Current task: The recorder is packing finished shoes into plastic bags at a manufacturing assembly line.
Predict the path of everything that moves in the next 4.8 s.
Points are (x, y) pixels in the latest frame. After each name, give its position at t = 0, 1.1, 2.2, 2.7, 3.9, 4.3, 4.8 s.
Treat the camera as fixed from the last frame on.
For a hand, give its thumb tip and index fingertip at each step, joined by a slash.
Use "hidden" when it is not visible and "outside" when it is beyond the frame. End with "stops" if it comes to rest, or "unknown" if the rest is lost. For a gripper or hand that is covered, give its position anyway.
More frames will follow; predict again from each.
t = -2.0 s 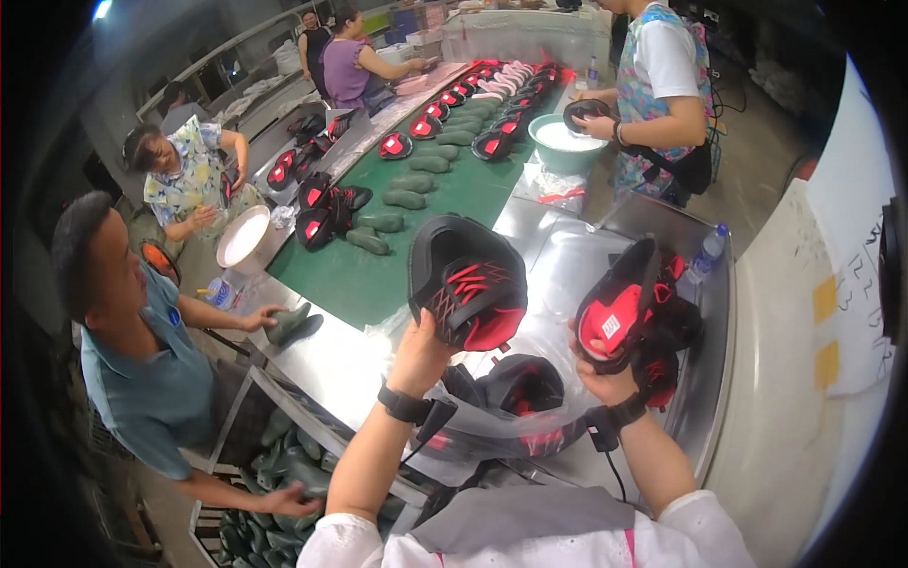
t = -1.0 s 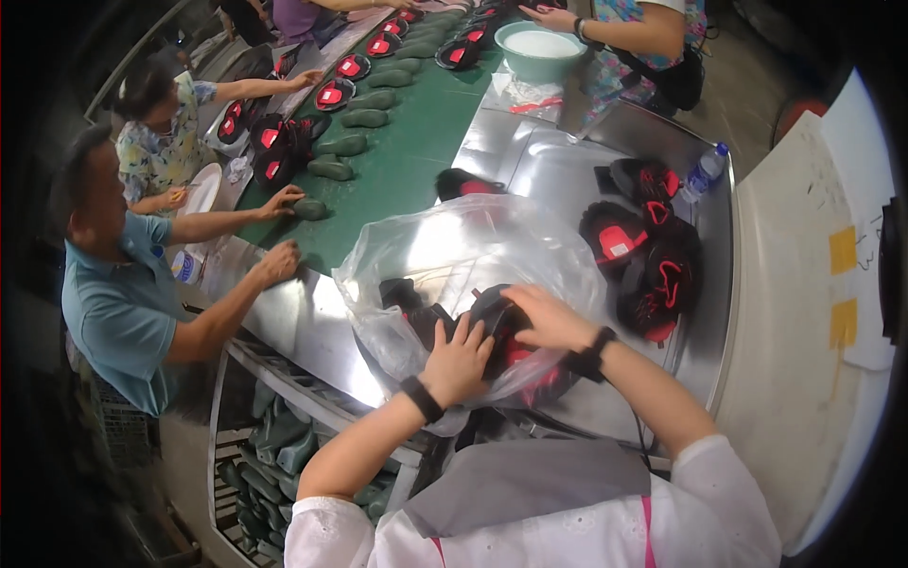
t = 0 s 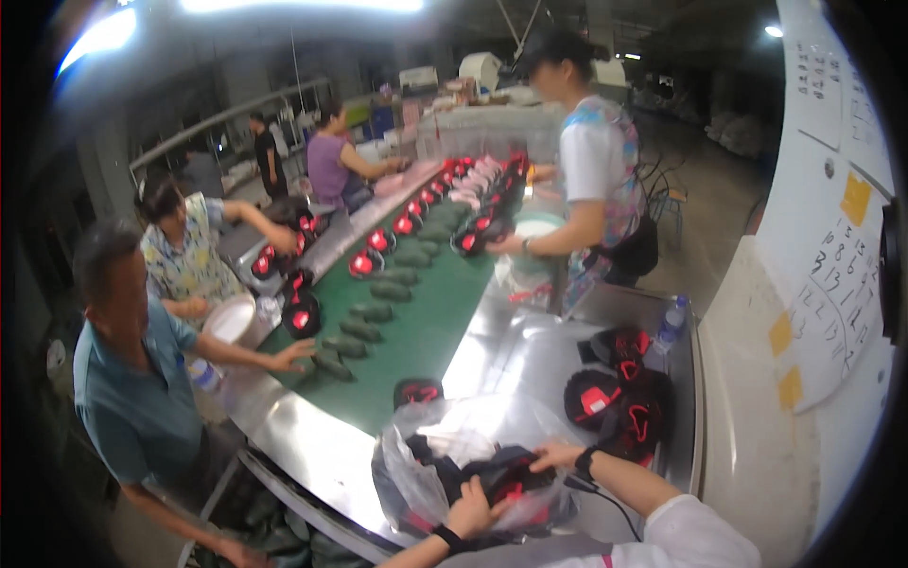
clear plastic bag: (475, 454) (475, 454) (475, 454) (475, 454) (475, 454) (475, 454) (454, 471)
black and red shoe upper: (461, 480) (413, 448) (447, 405) (487, 416) (357, 359) (295, 337) (295, 337)
black and red shoe upper: (514, 471) (462, 457) (499, 446) (526, 450) (596, 421) (588, 422) (588, 422)
left hand: (512, 502)/(481, 484) (432, 432)/(440, 412) (412, 428)/(421, 400) (474, 463)/(481, 430) (339, 366)/(331, 362) (441, 416)/(446, 399) (424, 489)/(411, 466)
right hand: (532, 473)/(526, 461) (483, 448)/(484, 381) (515, 447)/(520, 423) (536, 451)/(539, 415) (610, 413)/(624, 386) (549, 440)/(544, 433) (508, 506)/(485, 472)

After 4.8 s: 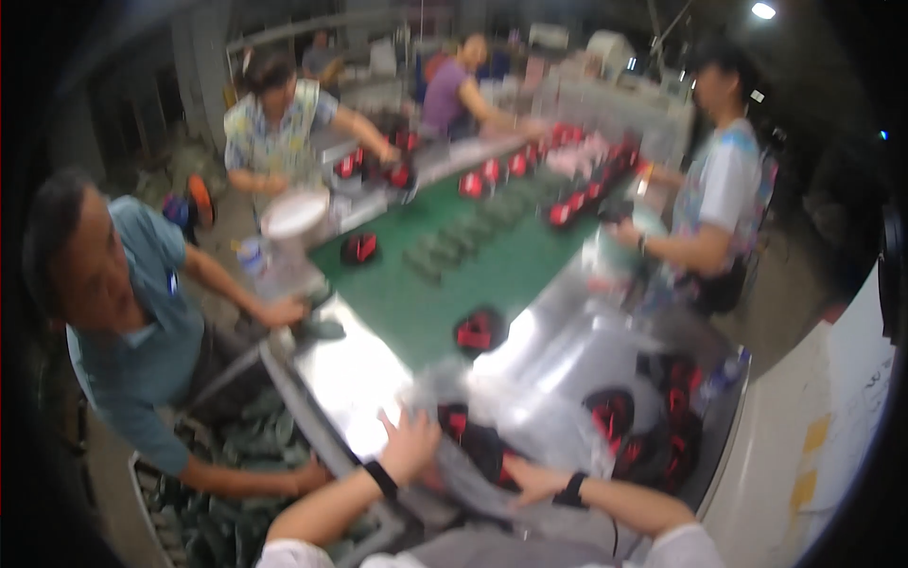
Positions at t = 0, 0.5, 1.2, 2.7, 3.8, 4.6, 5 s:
clear plastic bag: (482, 454) (476, 441) (476, 441) (476, 441) (476, 441) (476, 441) (526, 417)
black and red shoe upper: hidden (458, 425) (446, 408) (473, 336) (515, 364) (552, 364) (552, 364)
black and red shoe upper: (480, 447) (494, 440) (525, 420) (627, 405) (583, 465) (664, 442) (662, 444)
left hand: (436, 456)/(433, 426) (440, 430)/(440, 414) (453, 431)/(451, 424) (500, 333)/(512, 332) (534, 362)/(543, 369) (618, 443)/(610, 449) (488, 430)/(499, 406)
right hand: (510, 504)/(503, 458) (475, 442)/(486, 412) (533, 425)/(544, 395) (652, 395)/(656, 370) (598, 479)/(606, 473) (696, 446)/(719, 439) (527, 453)/(530, 438)

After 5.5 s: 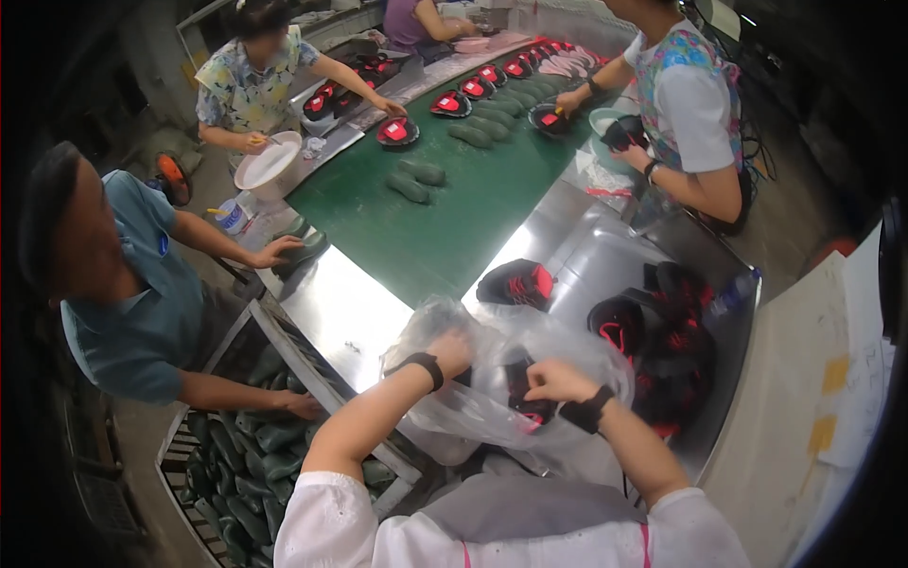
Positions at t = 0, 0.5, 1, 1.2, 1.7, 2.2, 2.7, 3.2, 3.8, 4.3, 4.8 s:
clear plastic bag: (497, 376) (498, 368) (525, 362) (585, 369) (543, 360) (545, 422) (545, 422) (545, 422) (545, 422) (497, 396) (488, 400)
black and red shoe upper: (433, 348) (446, 357) (400, 349) (481, 343) (343, 335) (451, 353) (488, 317) (564, 313) (499, 299) (423, 290) (287, 187)
black and red shoe upper: (528, 390) (554, 358) (569, 389) (600, 371) (569, 382) (492, 417) (516, 382) (602, 343) (662, 362) (652, 392) (652, 392)
left hand: (458, 360)/(465, 354) (450, 356)/(451, 356) (433, 318)/(443, 312) (452, 319)/(456, 304) (345, 297)/(353, 296) (485, 355)/(495, 339) (439, 338)/(463, 329) (542, 338)/(556, 324) (478, 319)/(493, 303) (398, 264)/(381, 248) (473, 373)/(470, 314)
right hand: (531, 398)/(537, 391) (572, 374)/(579, 364) (601, 388)/(609, 387) (631, 362)/(640, 335) (604, 409)/(602, 394) (499, 426)/(494, 394) (589, 402)/(584, 382) (673, 411)/(668, 382) (712, 370)/(706, 366) (545, 482)/(531, 459) (553, 430)/(538, 425)

